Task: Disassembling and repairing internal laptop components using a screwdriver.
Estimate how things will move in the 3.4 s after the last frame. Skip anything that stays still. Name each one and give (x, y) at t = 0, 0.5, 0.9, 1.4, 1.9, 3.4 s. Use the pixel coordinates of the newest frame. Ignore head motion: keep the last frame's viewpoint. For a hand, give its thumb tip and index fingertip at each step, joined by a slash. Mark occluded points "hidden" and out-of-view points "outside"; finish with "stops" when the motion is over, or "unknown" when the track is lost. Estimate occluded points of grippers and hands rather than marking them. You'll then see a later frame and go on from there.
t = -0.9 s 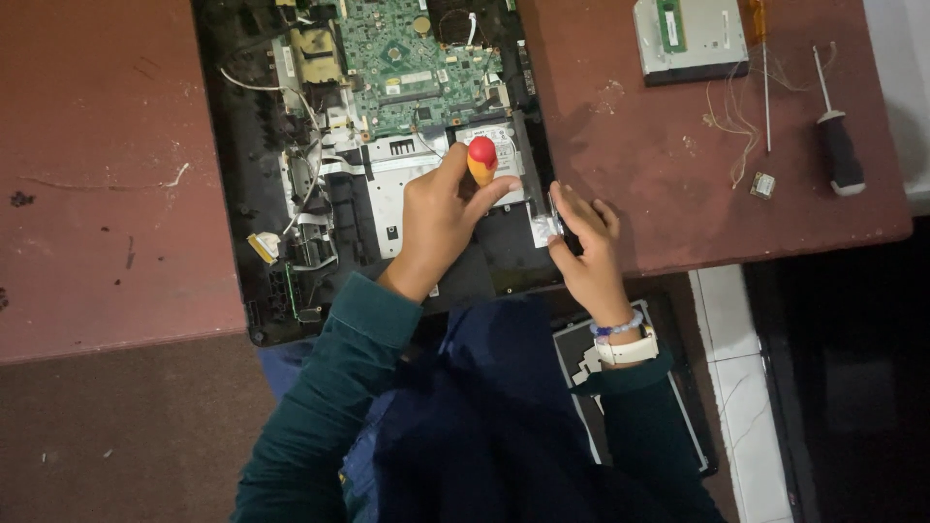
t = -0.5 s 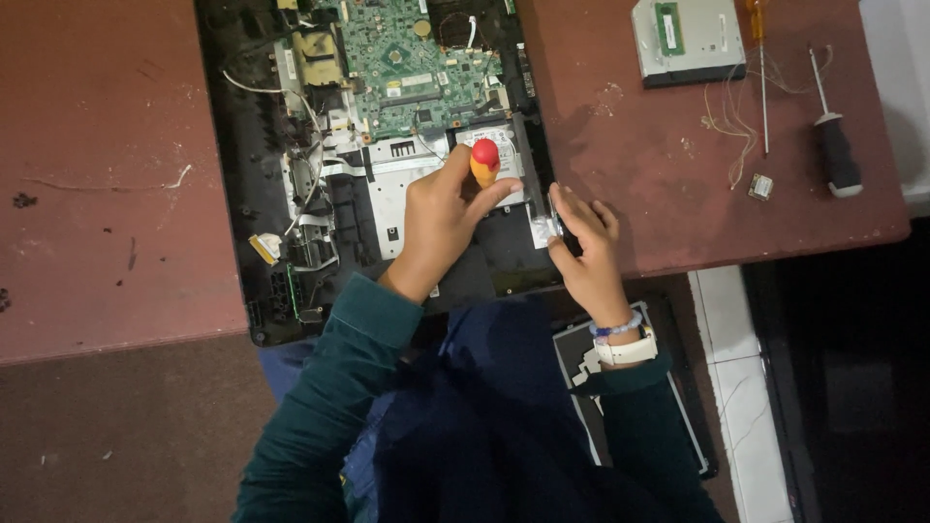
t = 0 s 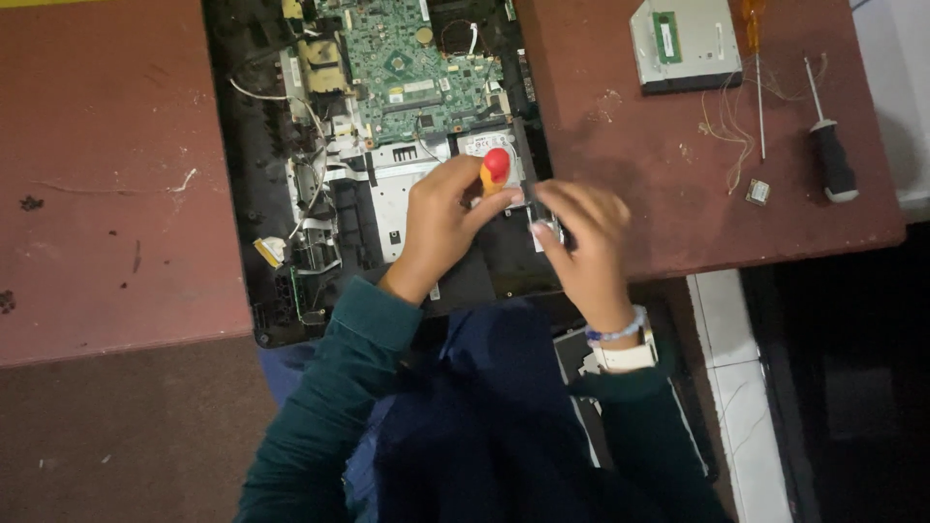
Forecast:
orange screwdriver with red cap: (494, 170) (476, 178) (495, 180) (517, 171) (459, 182) (506, 159)
left hand: (520, 197)/(492, 177) (512, 194)/(495, 160) (520, 201)/(492, 142) (516, 192)/(505, 160) (501, 181)/(460, 159) (523, 174)/(510, 137)
right hand: (531, 223)/(534, 190) (471, 203)/(484, 196) (483, 207)/(496, 195) (478, 207)/(501, 196) (476, 217)/(481, 209) (475, 212)/(494, 199)

